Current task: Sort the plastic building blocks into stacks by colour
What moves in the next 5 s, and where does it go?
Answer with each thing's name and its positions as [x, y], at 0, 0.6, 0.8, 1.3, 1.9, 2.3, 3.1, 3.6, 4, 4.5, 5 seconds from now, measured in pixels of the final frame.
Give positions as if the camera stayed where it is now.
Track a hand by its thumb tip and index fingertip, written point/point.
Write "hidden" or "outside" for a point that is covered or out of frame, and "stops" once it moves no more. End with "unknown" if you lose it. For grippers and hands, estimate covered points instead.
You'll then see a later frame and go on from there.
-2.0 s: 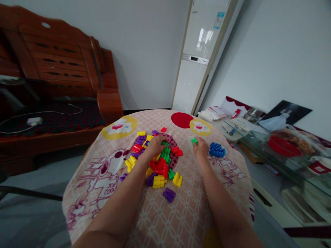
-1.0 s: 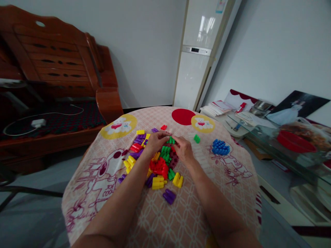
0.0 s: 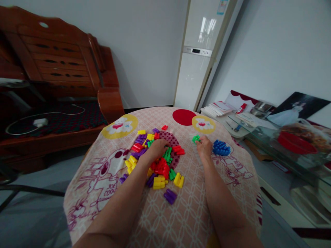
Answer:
green building block: [169, 150] [169, 149] [171, 139] [174, 139] [194, 139] [195, 140] hidden hidden hidden [196, 142] [196, 142]
green building block: [167, 157] [167, 157] [167, 157] [167, 157] [167, 157] [168, 156] [170, 155] [171, 152] [171, 148] [173, 143] [193, 135]
left hand: [166, 148]/[170, 147] [167, 148]/[169, 146] [168, 139]/[169, 133] [174, 141]/[174, 137] [167, 156]/[171, 155] [169, 161]/[173, 159] [169, 157]/[172, 154] [169, 154]/[170, 151] [167, 163]/[171, 156] [172, 145]/[172, 145] [172, 142]/[174, 139]
right hand: [196, 141]/[197, 140] [192, 139]/[191, 139] [180, 142]/[179, 144] [177, 142]/[177, 144] [196, 139]/[195, 141] [196, 141]/[197, 141] [189, 139]/[189, 142] [184, 141]/[184, 145] [182, 142]/[182, 146] [174, 143]/[175, 148] [195, 136]/[195, 138]

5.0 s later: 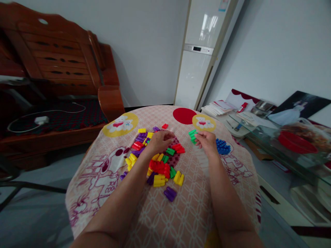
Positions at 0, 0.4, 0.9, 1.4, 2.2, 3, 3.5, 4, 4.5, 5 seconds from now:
green building block: [193, 134] [202, 143] [200, 144] [199, 142] [199, 142] [199, 142] hidden hidden hidden hidden
green building block: [171, 152] [171, 152] [171, 152] [172, 152] [175, 147] [174, 150] [194, 141] [194, 140] [195, 141] [197, 143]
green building block: [151, 142] [151, 142] [151, 142] [151, 142] [151, 142] [151, 142] [151, 142] [151, 142] [164, 143] [175, 144]
left hand: [172, 140]/[175, 138] [173, 142]/[175, 141] [173, 142]/[174, 141] [171, 148]/[176, 145] [172, 144]/[177, 136] [178, 143]/[180, 139] [173, 137]/[175, 135] [154, 133]/[157, 131] [156, 144]/[157, 143] [174, 142]/[176, 141]
right hand: [195, 135]/[195, 136] [202, 138]/[203, 141] [202, 138]/[199, 143] [202, 138]/[200, 142] [176, 144]/[173, 140] [177, 148]/[177, 147] [197, 141]/[196, 141] [198, 142]/[195, 142] [193, 139]/[192, 141] [175, 146]/[170, 140]

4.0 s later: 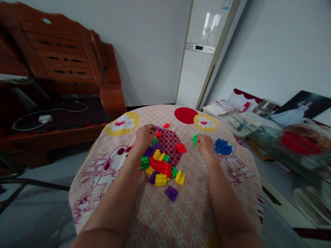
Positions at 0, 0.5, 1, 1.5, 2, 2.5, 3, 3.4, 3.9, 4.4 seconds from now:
green building block: [155, 141] [166, 142] [177, 143] [195, 133] [206, 139] [201, 145] [201, 145] [201, 145] hidden hidden
green building block: [167, 158] [167, 158] [167, 158] [167, 158] [167, 158] [167, 158] [166, 158] [166, 158] [178, 140] [184, 136]
left hand: [155, 133]/[158, 130] [157, 143]/[158, 142] [175, 141]/[177, 140] [174, 139]/[177, 137] [175, 140]/[177, 138] [173, 139]/[176, 138] [166, 157]/[170, 157] [164, 160]/[167, 157] [177, 140]/[177, 138] [178, 138]/[178, 136]
right hand: [200, 142]/[197, 142] [195, 139]/[193, 140] [176, 145]/[171, 139] [197, 134]/[197, 134] [210, 139]/[209, 139] [207, 143]/[203, 143] [203, 138]/[201, 138] [206, 135]/[203, 136] [187, 139]/[187, 143] [189, 136]/[189, 139]

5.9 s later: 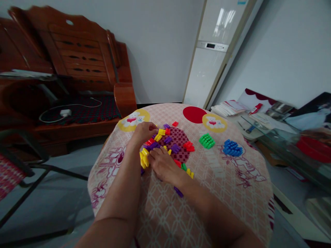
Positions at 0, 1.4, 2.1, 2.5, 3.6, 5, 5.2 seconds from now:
green building block: [184, 167] [184, 167] [184, 167] [184, 169] [214, 148] hidden hidden
green building block: hidden [155, 149] [154, 151] [156, 149] [171, 136] [189, 142] [193, 142]
left hand: [157, 131]/[157, 130] [162, 138]/[163, 137] [157, 153]/[165, 142] [158, 148]/[165, 139] [168, 135]/[171, 129] [186, 141]/[190, 136] [189, 141]/[193, 135]
right hand: [151, 162]/[148, 159] [206, 143]/[204, 143] [194, 138]/[192, 141] [187, 168]/[191, 165] [220, 146]/[214, 145] [210, 140]/[208, 144] [197, 144]/[197, 147]

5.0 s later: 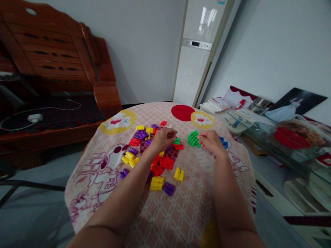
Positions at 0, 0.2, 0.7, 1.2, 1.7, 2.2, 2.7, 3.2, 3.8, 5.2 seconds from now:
green building block: [177, 141] [180, 141] [180, 140] [197, 134] [208, 132] [206, 134] [206, 135] [201, 140] hidden hidden
red building block: hidden hidden hidden hidden [179, 145] [179, 145] [179, 145] [179, 145] [179, 145] [189, 148]
red building block: hidden hidden hidden hidden hidden hidden hidden hidden [175, 145] [187, 152]
left hand: [174, 140]/[178, 134] [177, 140]/[180, 133] [179, 138]/[180, 132] [176, 134]/[177, 130] [176, 134]/[177, 132] [176, 135]/[177, 132] [174, 133]/[176, 131] [176, 135]/[177, 133] [149, 121]/[149, 119] [187, 149]/[191, 149]
right hand: [197, 138]/[196, 141] [184, 142]/[185, 145] [180, 138]/[179, 137] [198, 134]/[197, 129] [208, 133]/[209, 130] [208, 134]/[207, 131] [207, 136]/[207, 132] [203, 134]/[201, 134] [200, 128]/[197, 125] [192, 152]/[189, 152]

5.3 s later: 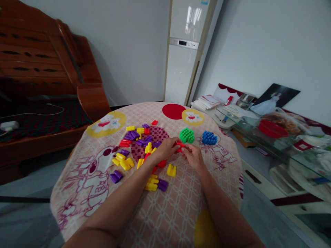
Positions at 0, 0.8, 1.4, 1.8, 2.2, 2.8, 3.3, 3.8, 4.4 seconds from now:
red building block: [181, 145] [220, 150] stops
red building block: [161, 163] [161, 163] [161, 163] [162, 160] [184, 155] [213, 145] [220, 154] stops
red building block: [178, 150] [172, 146] [167, 145] [162, 144] [162, 143] [168, 148] [168, 149] [168, 148] [183, 151]
yellow building block: [172, 170] [172, 170] [172, 170] [177, 169] [184, 168] [188, 171] stops
left hand: [180, 146]/[183, 146] [171, 146]/[176, 142] [166, 144]/[168, 143] [162, 141]/[164, 140] [163, 140]/[164, 139] [168, 146]/[170, 146] [168, 146]/[170, 147] [169, 146]/[171, 146] [183, 151]/[186, 146]
right hand: [183, 148]/[181, 149] [224, 151]/[223, 149] [177, 154]/[176, 152] [160, 165]/[157, 156] [181, 157]/[181, 154] [214, 145]/[214, 145] [223, 153]/[223, 154] [220, 153]/[221, 155] [185, 156]/[183, 152]

